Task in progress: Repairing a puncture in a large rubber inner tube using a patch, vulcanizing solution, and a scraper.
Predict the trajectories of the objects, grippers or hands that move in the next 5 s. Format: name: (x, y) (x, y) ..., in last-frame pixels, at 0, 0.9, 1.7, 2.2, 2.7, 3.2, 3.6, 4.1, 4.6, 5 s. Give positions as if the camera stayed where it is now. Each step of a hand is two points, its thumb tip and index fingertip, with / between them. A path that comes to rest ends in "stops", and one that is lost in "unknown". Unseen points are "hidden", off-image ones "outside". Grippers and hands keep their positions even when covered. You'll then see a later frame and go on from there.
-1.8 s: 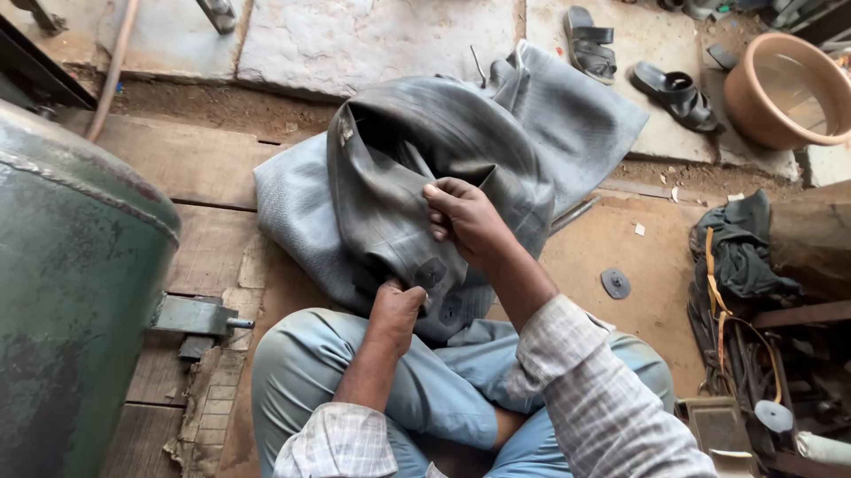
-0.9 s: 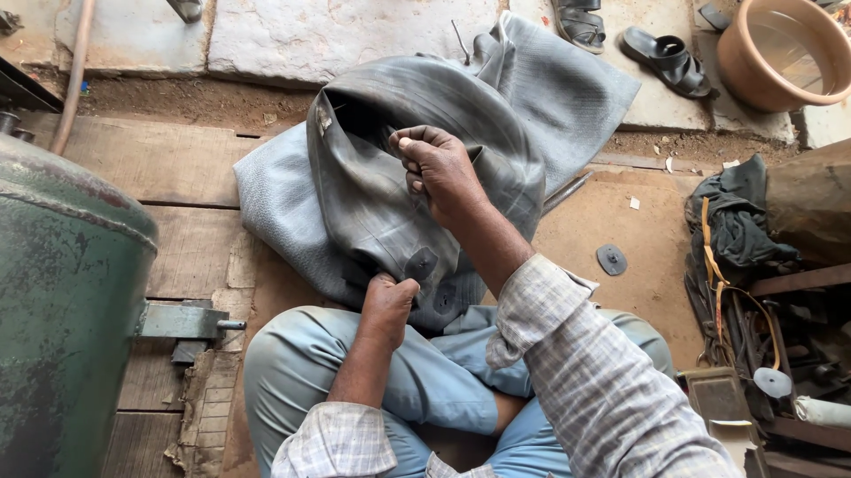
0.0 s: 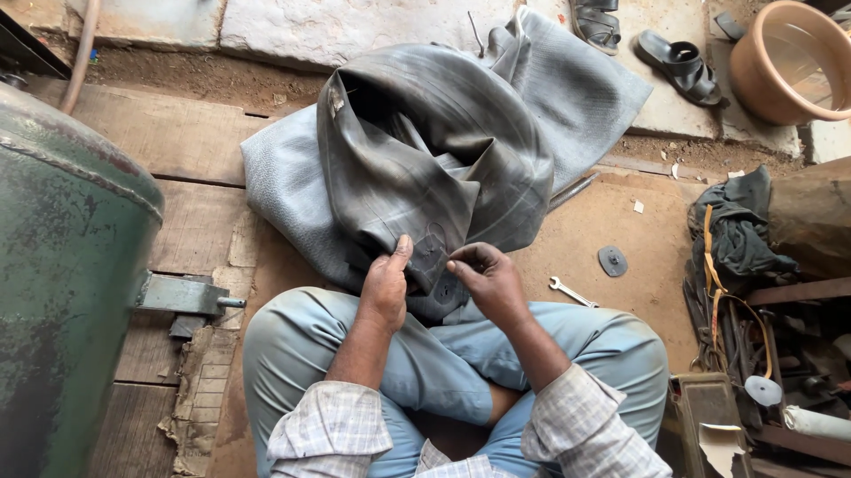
sewing needle with thread: (445, 258) (439, 256) (438, 253) (437, 253) (439, 254) (439, 255) (439, 255) (437, 255) (426, 254) (437, 248)
right hand: (451, 264)/(453, 260) (445, 266)/(446, 262) (448, 259)/(446, 253) (447, 260)/(445, 253) (445, 261)/(444, 255) (448, 261)/(445, 254) (445, 261)/(443, 255) (445, 263)/(445, 255) (440, 259)/(442, 249) (425, 257)/(428, 253)

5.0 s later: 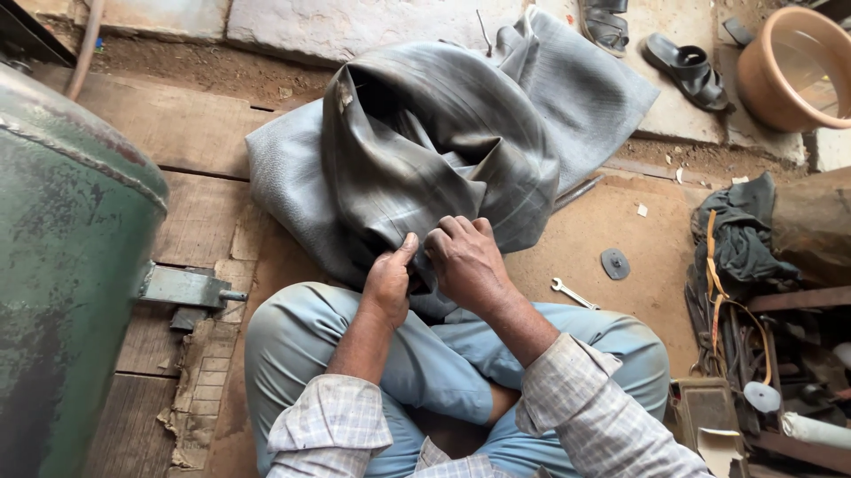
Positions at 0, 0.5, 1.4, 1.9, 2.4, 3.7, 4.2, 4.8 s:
left hand: (411, 234)/(430, 243) (411, 232)/(431, 241) (408, 233)/(426, 237) (409, 233)/(428, 238) (408, 232)/(429, 239) (433, 270)/(431, 252) (434, 272)/(438, 257) (431, 268)/(426, 278)
right hand: (429, 252)/(432, 248) (467, 234)/(459, 231) (462, 250)/(464, 237) (450, 259)/(457, 231) (453, 258)/(457, 226) (445, 143)/(445, 146) (443, 171)/(443, 171) (504, 168)/(500, 165)

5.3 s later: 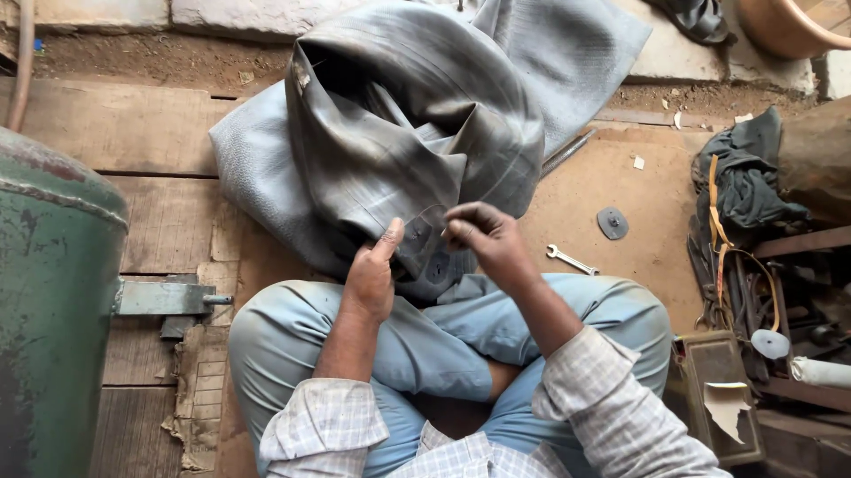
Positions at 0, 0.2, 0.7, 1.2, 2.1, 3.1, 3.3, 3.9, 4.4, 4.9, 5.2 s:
sewing needle with thread: (444, 230) (433, 236) (423, 238) (422, 238) (422, 241) (423, 239) (423, 239) (422, 241) (432, 225) (443, 207) (461, 235)
left hand: (395, 221)/(412, 216) (389, 220)/(407, 221) (384, 221)/(402, 222) (383, 220)/(407, 225) (386, 223)/(409, 227) (388, 224)/(408, 228) (389, 223)/(410, 229) (386, 223)/(405, 224) (378, 214)/(410, 218) stops
right hand: (455, 225)/(449, 219) (442, 239)/(439, 234) (434, 243)/(433, 237) (436, 239)/(433, 236) (430, 246)/(430, 240) (433, 243)/(431, 238) (433, 243)/(432, 236) (435, 247)/(436, 239) (410, 243)/(413, 236) (451, 206)/(446, 205) (477, 234)/(469, 234)

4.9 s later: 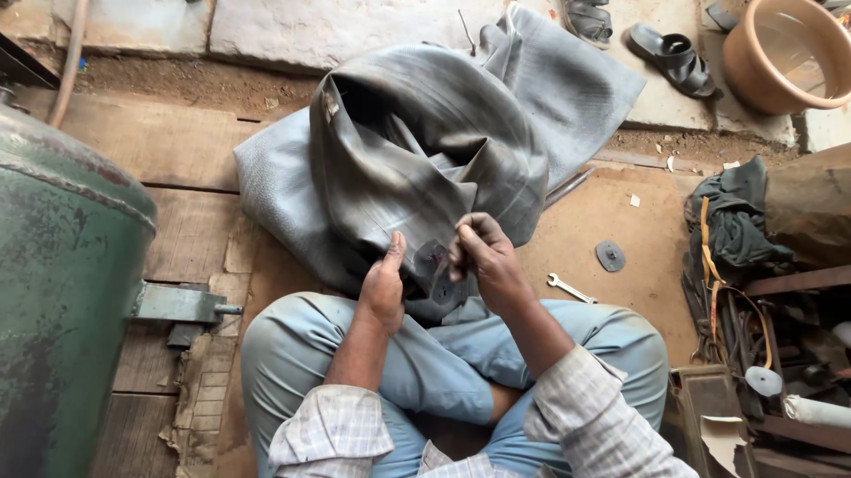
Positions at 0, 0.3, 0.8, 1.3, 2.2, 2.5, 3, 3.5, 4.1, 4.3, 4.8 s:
sewing needle with thread: (457, 230) (474, 256) (454, 247) (445, 257) (435, 236) hidden hidden hidden (380, 252) (363, 236) (399, 220)
left hand: (393, 236)/(417, 233) (393, 233)/(421, 240) (395, 232)/(423, 236) (397, 233)/(422, 241) (399, 234)/(426, 238) (436, 275)/(438, 257) (425, 280)/(420, 285) (435, 265)/(408, 246) (364, 244)/(374, 244) (358, 227)/(353, 235) (447, 214)/(443, 218)
right hand: (465, 229)/(460, 228) (489, 256)/(481, 256) (463, 250)/(461, 245) (451, 262)/(452, 258) (447, 232)/(443, 231) (532, 167)/(528, 164) (487, 181)/(484, 179) (453, 264)/(454, 256) (681, 270)/(671, 255) (695, 341)/(711, 342) (697, 358)/(707, 352)

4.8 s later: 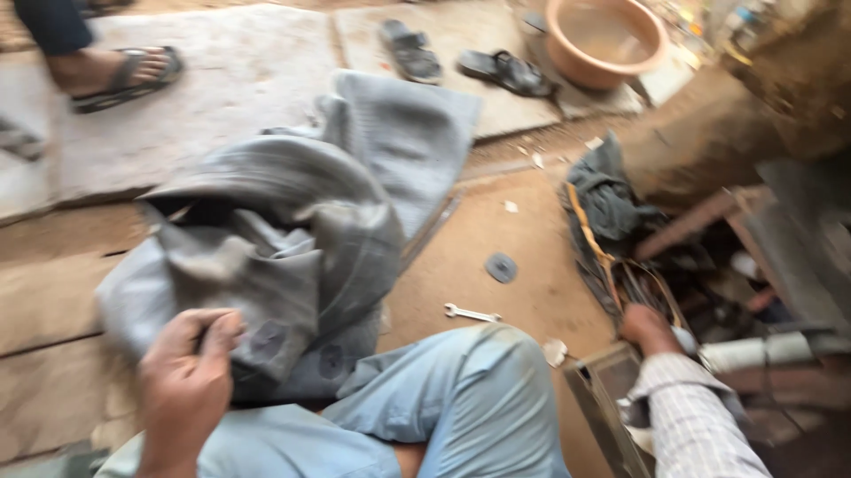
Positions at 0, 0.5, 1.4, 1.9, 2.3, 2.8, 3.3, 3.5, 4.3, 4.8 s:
sewing needle with thread: (220, 325) (222, 297) (284, 265) (310, 260) (309, 260) (306, 261) (210, 284) (243, 314) (347, 409) (354, 403)
metal scissors: hidden (610, 283) (276, 370) (268, 363) (278, 359) (276, 357) (535, 308) (601, 296) (618, 315) (618, 315)
left hand: (229, 315)/(233, 318) (217, 313)/(215, 314) (278, 274)/(271, 277) (303, 272)/(292, 273) (301, 271)/(289, 271) (302, 268)/(293, 269) (196, 284)/(212, 292) (205, 322)/(218, 330) (333, 414)/(341, 418) (349, 418)/(357, 416)
right hand: (620, 332)/(629, 322) (603, 300)/(637, 299) (305, 400)/(339, 354) (284, 395)/(323, 365) (290, 389)/(329, 364) (284, 393)/(327, 362) (511, 279)/(544, 293) (592, 313)/(627, 319) (383, 391)/(368, 377) (361, 391)/(354, 381)

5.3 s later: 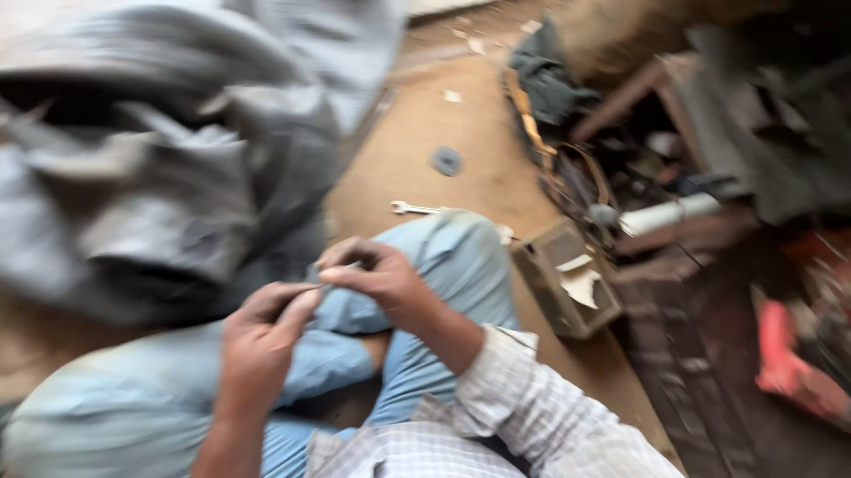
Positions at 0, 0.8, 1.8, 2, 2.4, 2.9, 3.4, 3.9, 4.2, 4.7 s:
sewing needle with thread: (323, 284) (319, 276) (310, 273) (316, 271) (319, 269) (331, 264) (371, 258) (378, 260) (433, 258) (431, 265)
torn white paper scrap: (578, 281) (578, 281) (578, 281) (578, 281) (578, 281) (578, 281) (575, 276) (581, 354) (584, 398) (584, 398)
olive box with hinged lid: (568, 281) (568, 281) (568, 281) (568, 281) (568, 281) (568, 281) (568, 281) (568, 281) (574, 289) (613, 281)
left hand: (312, 296)/(318, 295) (315, 288)/(317, 280) (308, 287)/(308, 276) (310, 287)/(309, 277) (316, 281)/(319, 271) (324, 275)/(326, 267) (360, 259)/(357, 261) (368, 260)/(365, 264) (433, 262)/(426, 263) (431, 270)/(424, 270)
right hand: (331, 279)/(330, 271) (333, 266)/(319, 276) (331, 270)/(319, 272) (336, 265)/(321, 276) (334, 263)/(327, 274) (342, 259)/(333, 275) (564, 267)/(586, 247) (574, 371)/(573, 374) (558, 335)/(587, 291) (612, 305)/(619, 295)

